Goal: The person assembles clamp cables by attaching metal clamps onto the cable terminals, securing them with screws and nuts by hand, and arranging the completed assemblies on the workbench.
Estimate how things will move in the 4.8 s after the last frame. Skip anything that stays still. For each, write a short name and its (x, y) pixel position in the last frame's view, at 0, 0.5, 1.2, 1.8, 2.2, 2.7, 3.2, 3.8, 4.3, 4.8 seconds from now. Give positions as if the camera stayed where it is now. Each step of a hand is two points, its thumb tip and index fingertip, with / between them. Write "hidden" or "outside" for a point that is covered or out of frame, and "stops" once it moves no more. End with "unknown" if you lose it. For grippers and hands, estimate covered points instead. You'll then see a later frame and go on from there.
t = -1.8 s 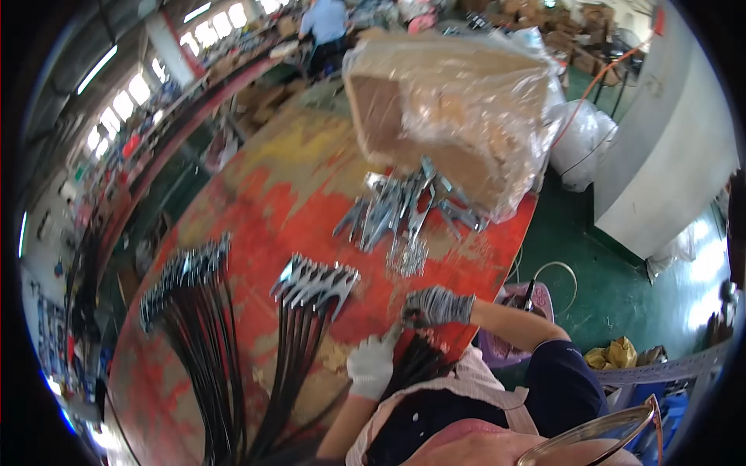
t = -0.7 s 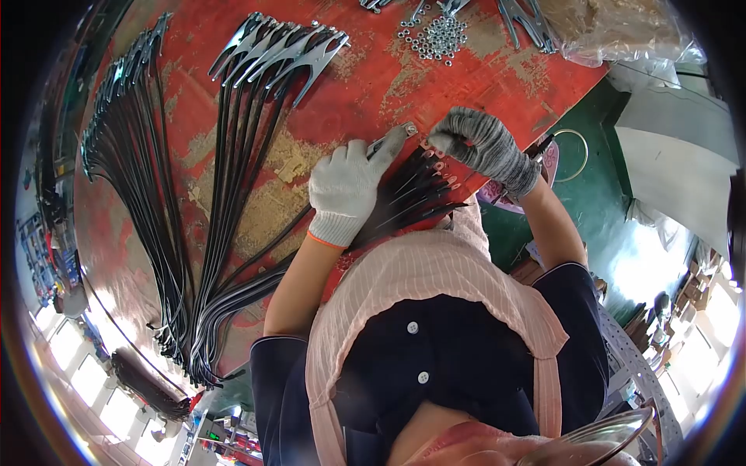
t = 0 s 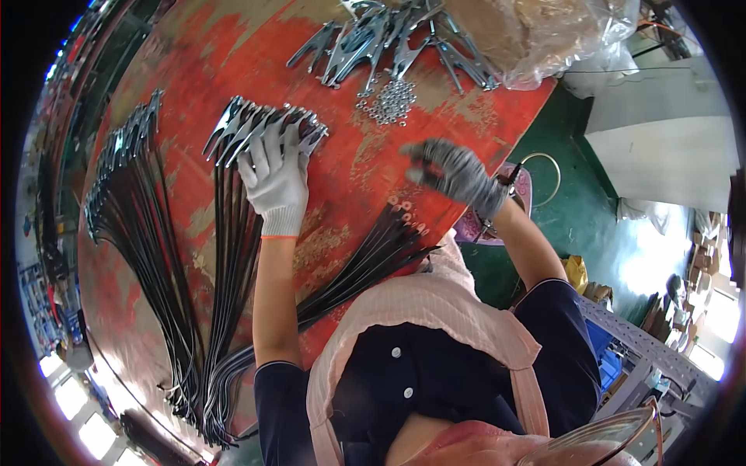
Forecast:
silver metal spring clamp: (307, 140) (311, 157) stops
silver metal spring clamp: hidden hidden (474, 56) (490, 154) (459, 167) (445, 219) (416, 242) (424, 243) (402, 247) (394, 255)
black cable with copper terminal: (241, 297) (249, 284) stops
black cable with copper terminal: hidden hidden hidden (260, 331) (278, 305) (297, 277) (304, 280) (310, 278) (278, 311) (276, 309)
left hand: (301, 154)/(291, 128) (324, 240)/(300, 216) (245, 352)/(245, 336) (246, 339)/(247, 327) (360, 254)/(354, 241) (336, 249)/(340, 250) (339, 258)/(342, 254) (344, 259)/(350, 251) (340, 274)/(346, 266) (350, 283)/(356, 268)
right hand: (413, 175)/(410, 147) (440, 59)/(432, 39) (460, 52)/(456, 42) (505, 148)/(510, 125) (483, 154)/(485, 131) (462, 224)/(457, 193) (434, 250)/(429, 219) (443, 251)/(439, 222) (430, 246)/(420, 224) (419, 234)/(403, 228)

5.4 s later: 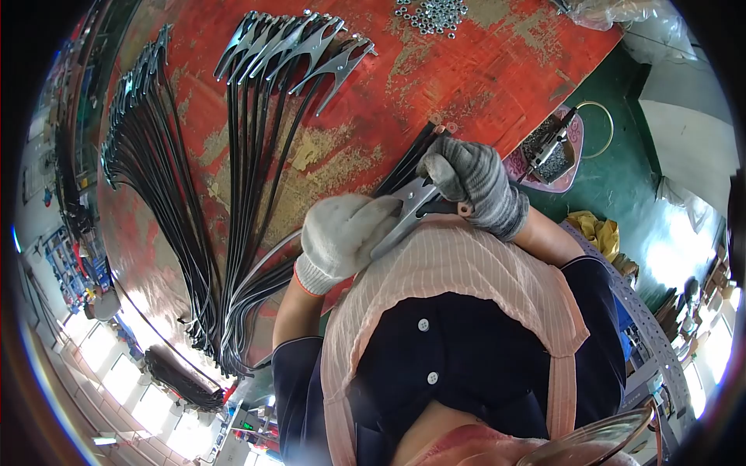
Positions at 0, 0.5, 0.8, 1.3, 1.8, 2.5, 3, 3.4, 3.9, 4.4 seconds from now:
silver metal spring clamp: (410, 207) (405, 208) (396, 210) (392, 200) (382, 178) (395, 119) stops
black cable with copper terminal: (283, 245) (281, 251) (286, 248) (286, 252) (278, 243) (285, 215) stops
small steel nut: hidden hidden hidden hidden hidden (453, 39) (439, 49) (408, 105) (377, 103) (379, 82)
left hand: (384, 222)/(388, 202) (377, 223)/(384, 204) (382, 229)/(380, 207) (381, 217)/(371, 207) (370, 199)/(358, 178) (382, 142)/(393, 105) stops
right hand: (419, 179)/(425, 166) (441, 205)/(414, 174) (431, 201)/(407, 176) (434, 189)/(409, 162) (433, 134)/(405, 144) (450, 44)/(454, 33) (439, 55)/(440, 47) (420, 116)/(419, 103) (417, 84)/(407, 71) (397, 92)/(390, 83)

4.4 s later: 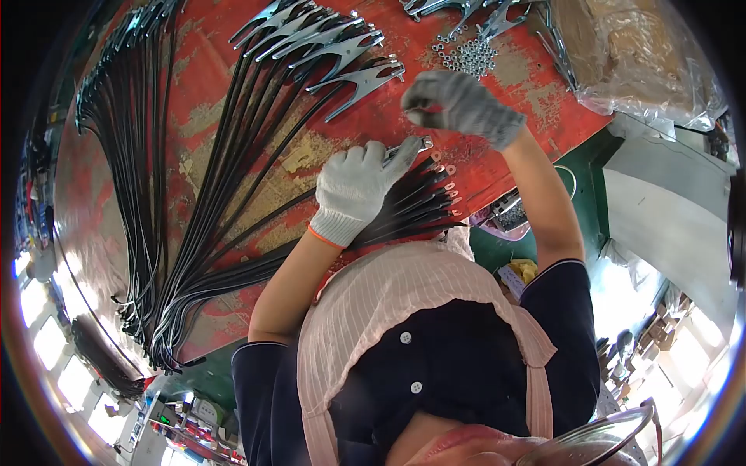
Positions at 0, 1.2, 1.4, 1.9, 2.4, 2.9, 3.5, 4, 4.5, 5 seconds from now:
small steel nut: (406, 111) (428, 140) (426, 139) (426, 139) hidden hidden hidden hidden (427, 141) (429, 140)
right hand: (416, 125)/(412, 114) (437, 148)/(433, 134) (436, 148)/(431, 135) (437, 147)/(430, 136) (437, 147)/(429, 134) (434, 149)/(427, 136) (436, 152)/(431, 135) (435, 149)/(427, 136) (438, 145)/(430, 134) (431, 145)/(426, 132)

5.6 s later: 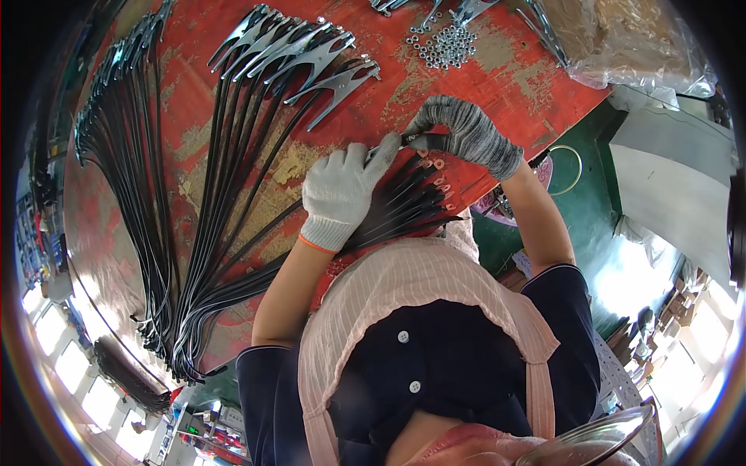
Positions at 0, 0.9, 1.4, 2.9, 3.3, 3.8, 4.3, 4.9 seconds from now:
silver metal spring clamp: (382, 148) (382, 145) (383, 142) (328, 104) stops
silver metal spring clamp: (543, 33) (543, 33) (543, 33) (544, 38) (557, 71) (521, 78) (508, 106) (457, 199)
black cable with copper terminal: (265, 231) hidden hidden hidden (233, 230) stops
black cable with copper terminal: hidden hidden hidden hidden hidden (244, 277) (271, 253) (287, 243)
left hand: (369, 170)/(393, 134) (376, 170)/(390, 138) (375, 167)/(388, 136) (356, 176)/(338, 130) (278, 291)/(261, 279) (226, 291)/(227, 278) (341, 209)/(331, 187) (368, 204)/(371, 191)
right hand: (417, 145)/(409, 132) (422, 160)/(416, 139) (425, 145)/(421, 121) (559, 64)/(568, 65) (551, 103)/(546, 85) (523, 115)/(517, 90) (522, 139)/(519, 116) (473, 221)/(480, 184)

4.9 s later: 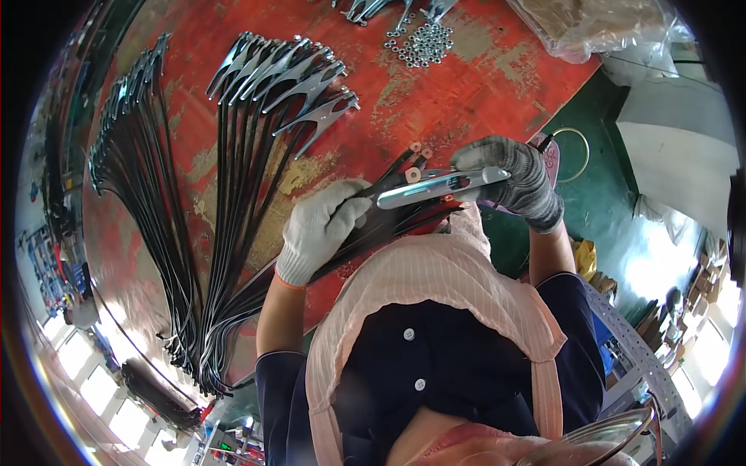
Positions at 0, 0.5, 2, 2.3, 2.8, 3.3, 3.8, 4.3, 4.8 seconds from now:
silver metal spring clamp: (443, 186) (403, 218) (365, 221) (356, 193) (368, 142) stops
black cable with copper terminal: (289, 245) (266, 271) (273, 271) (266, 268) (275, 241) stops
small steel nut: hidden hidden hidden hidden (413, 67) (401, 98) (392, 126) stops
left hand: (361, 201)/(364, 190) (359, 232)/(367, 210) (355, 239)/(351, 217) (353, 213)/(341, 185) (361, 164)/(379, 132) stops
right hand: (461, 206)/(461, 168) (423, 217)/(412, 194) (404, 173)/(384, 182) (402, 149)/(382, 154) (411, 77)/(413, 62) (405, 106)/(406, 93) (400, 132)/(391, 122) stops

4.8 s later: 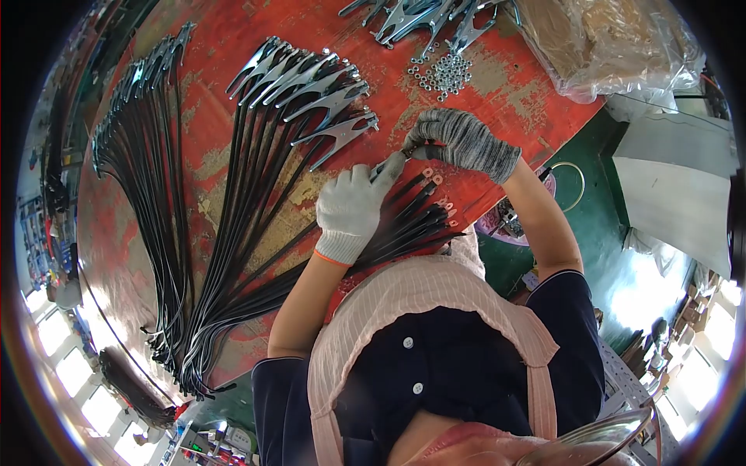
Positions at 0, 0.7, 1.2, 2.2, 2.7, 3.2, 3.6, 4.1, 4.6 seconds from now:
silver metal spring clamp: (387, 165) (387, 165) (387, 166) (353, 121) (351, 136) stops
silver metal spring clamp: (469, 29) (469, 29) (469, 29) (467, 32) (513, 35) (488, 101) (489, 160) (456, 208) (418, 238)
black cable with copper terminal: (283, 250) (283, 250) (284, 248) (266, 246) (255, 252) stops
black cable with copper terminal: hidden hidden hidden hidden (251, 297) (280, 268) (301, 243) (312, 253) (285, 277)
left hand: (376, 182)/(397, 155) (373, 183)/(397, 155) (376, 180)/(398, 154) (356, 135)/(340, 100) (299, 248)/(294, 235) (261, 279)/(256, 270) (386, 194)/(386, 198) (371, 210)/(378, 201) (365, 250)/(377, 233)
right hand: (416, 157)/(407, 144) (422, 172)/(415, 148) (434, 172)/(422, 153) (465, 56)/(468, 46) (528, 50)/(530, 43) (512, 115)/(516, 103) (523, 166)/(527, 130) (471, 219)/(472, 190) (438, 238)/(429, 212)

